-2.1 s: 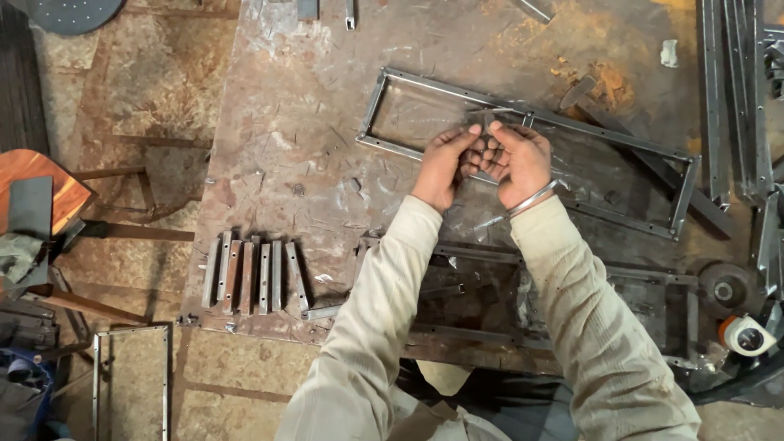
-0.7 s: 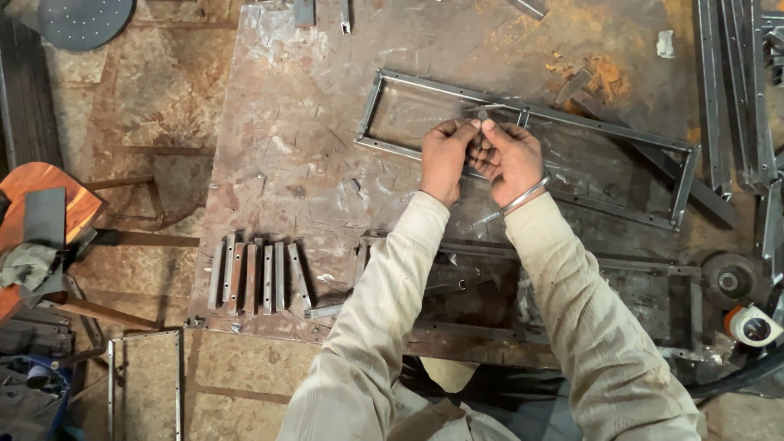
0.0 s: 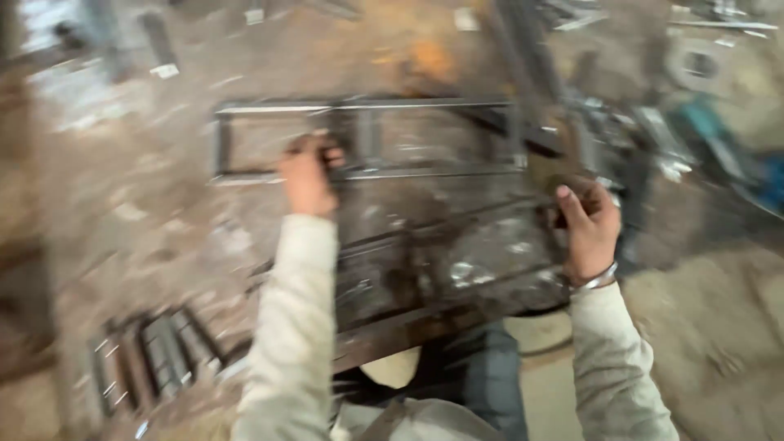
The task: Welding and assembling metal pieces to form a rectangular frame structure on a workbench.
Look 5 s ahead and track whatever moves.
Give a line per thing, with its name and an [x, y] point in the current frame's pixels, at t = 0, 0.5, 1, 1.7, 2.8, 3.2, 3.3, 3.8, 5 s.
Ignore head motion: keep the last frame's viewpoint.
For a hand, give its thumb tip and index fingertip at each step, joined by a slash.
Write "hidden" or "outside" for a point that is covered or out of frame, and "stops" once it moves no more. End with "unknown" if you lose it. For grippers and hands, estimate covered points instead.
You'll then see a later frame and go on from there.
black welding torch: hidden [651, 178] [594, 122] [433, 175] [433, 177] [433, 171] [435, 168] [435, 169] [433, 180]
small thin metal piece: [323, 125] [345, 127] [343, 119] [333, 123] hidden hidden [335, 127] [337, 121] hidden
left hand: [323, 134]/[326, 139] [340, 134]/[342, 142] [339, 128]/[344, 139] [335, 129]/[341, 140] [339, 143]/[343, 141] [337, 141]/[334, 137] [335, 138]/[336, 137] [333, 130]/[340, 137] [350, 149]/[350, 156]
right hand: [567, 189]/[565, 187] [638, 203]/[657, 207] [616, 196]/[619, 209] [445, 191]/[462, 201] [446, 188]/[453, 198] [451, 181]/[454, 197] [450, 180]/[452, 191] [450, 181]/[457, 197] [446, 211]/[436, 192]

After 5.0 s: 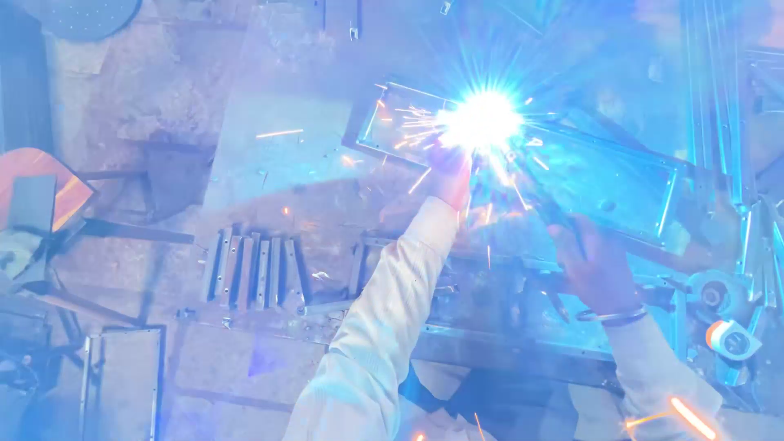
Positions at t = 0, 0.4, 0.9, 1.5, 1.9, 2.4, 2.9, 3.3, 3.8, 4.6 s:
black welding torch: [555, 214] [551, 209] [587, 200] [584, 238] [527, 208] [511, 211] [501, 212] stops
left hand: [473, 153]/[469, 160] [475, 136]/[476, 132] [474, 123]/[476, 136] [444, 251]/[439, 253] [524, 257]/[555, 254] [500, 250]/[523, 249] [495, 251]/[515, 232] [489, 246]/[512, 227] [489, 249]/[510, 239] [493, 252]/[518, 236]
right hand: [555, 249]/[552, 227] [555, 239]/[557, 231] [583, 227]/[588, 227] [610, 259]/[587, 250] [546, 244]/[562, 218] [529, 241]/[560, 218] [506, 242]/[526, 218] [524, 241]/[546, 218] [517, 241]/[536, 211] [503, 238]/[522, 217]

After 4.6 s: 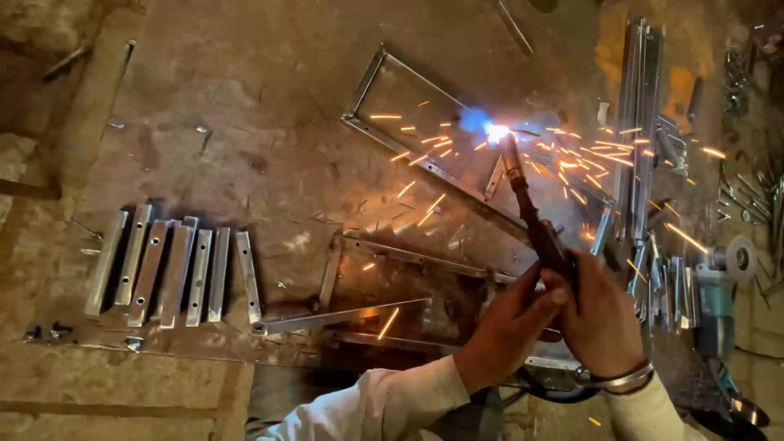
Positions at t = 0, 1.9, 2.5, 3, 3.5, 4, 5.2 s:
rectangular steel frame with crossbar: [494, 175] [494, 175] [494, 175] [494, 175] [494, 175] [494, 175] [567, 244]
black welding torch: [548, 245] hidden hidden hidden [650, 275] [642, 293] [642, 293]
left hand: [556, 293]/[566, 273] [475, 219]/[467, 220] [513, 130]/[505, 146] [511, 162]/[493, 159] [437, 118]/[421, 107] [422, 69]/[405, 72] [408, 233]/[406, 130]

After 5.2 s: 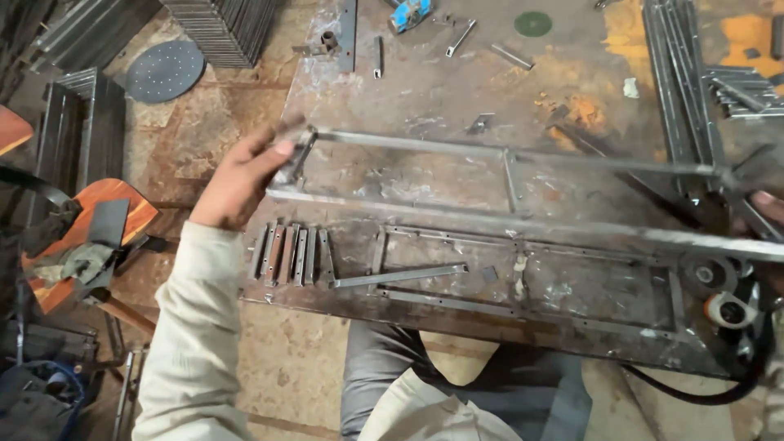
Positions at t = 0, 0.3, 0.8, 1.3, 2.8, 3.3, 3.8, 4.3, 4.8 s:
rectangular steel frame with crossbar: [512, 184] [511, 186] [495, 177] [511, 166] [500, 157] [505, 149] [499, 151] [491, 148] [483, 149]
left hand: [288, 146]/[301, 121] [298, 174]/[305, 134] [311, 153]/[307, 177] [361, 136]/[353, 155] [359, 154]/[353, 167] [371, 172]/[350, 168] [387, 175]/[381, 178] [372, 156]/[368, 151] [356, 153]/[346, 145]
right hand: [742, 197]/[737, 225] [780, 201]/[731, 210] [700, 209]/[702, 218] [671, 192]/[675, 199] unknown

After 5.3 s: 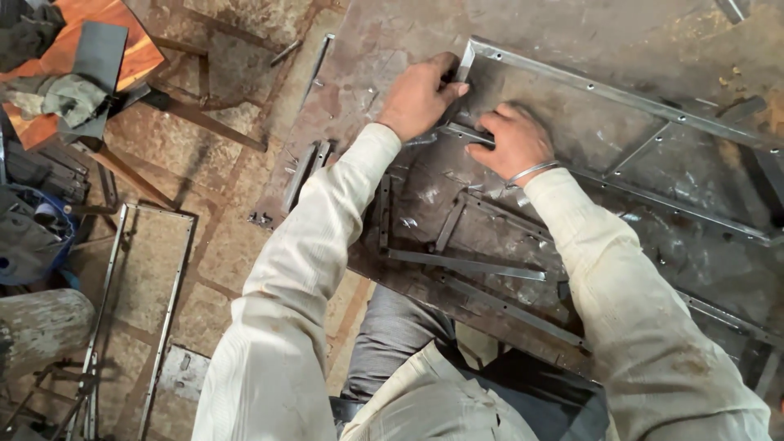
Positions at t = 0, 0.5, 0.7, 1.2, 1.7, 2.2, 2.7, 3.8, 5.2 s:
rectangular steel frame with crossbar: [637, 147] [643, 149] [645, 148] [667, 154] [712, 181] [712, 181] [657, 160] [659, 153] [659, 154]
left hand: [465, 89]/[451, 72] [464, 91]/[452, 75] [465, 88]/[453, 71] [475, 84]/[460, 67] [470, 95]/[468, 52] [651, 234]/[647, 209] [690, 230]/[693, 212] [695, 225]/[698, 208] [691, 223]/[693, 208]
right hand: [470, 152]/[483, 130] [471, 154]/[484, 133] [472, 153]/[487, 131] [671, 321]/[698, 303] outside outside [724, 243]/[734, 251] [732, 247]/[741, 250] outside

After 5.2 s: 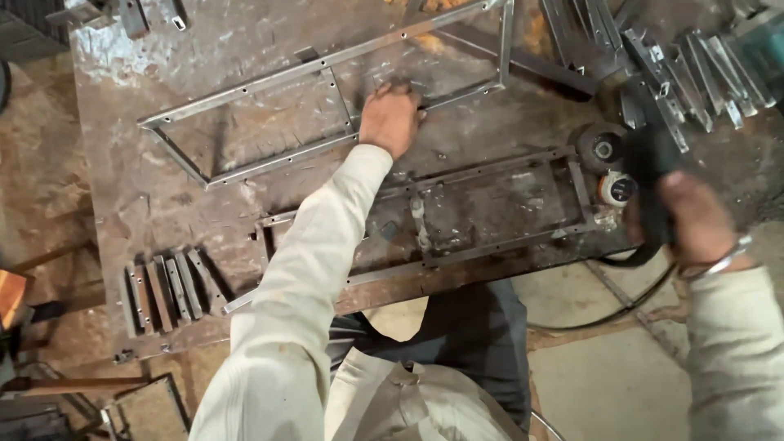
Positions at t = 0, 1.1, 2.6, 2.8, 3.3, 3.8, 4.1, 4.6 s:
rectangular steel frame with crossbar: [337, 98] [346, 102] [349, 101] [350, 99] [357, 93] [400, 70] stops
black welding torch: [652, 153] [522, 171] [545, 164] [540, 161] [551, 160] [551, 161] [236, 279] [250, 272]
left hand: [424, 118]/[418, 106] [419, 115]/[423, 108] [425, 115]/[425, 108] [425, 115]/[425, 107] [425, 109]/[429, 103] [386, 264]/[405, 242] [278, 296]/[314, 268] [284, 295]/[314, 272]
right hand: [659, 177]/[635, 190] [535, 189]/[550, 202] [563, 179]/[567, 203] [558, 176]/[572, 198] [575, 173]/[575, 190] [587, 187]/[594, 208] [305, 262]/[325, 245] [313, 261]/[335, 246]

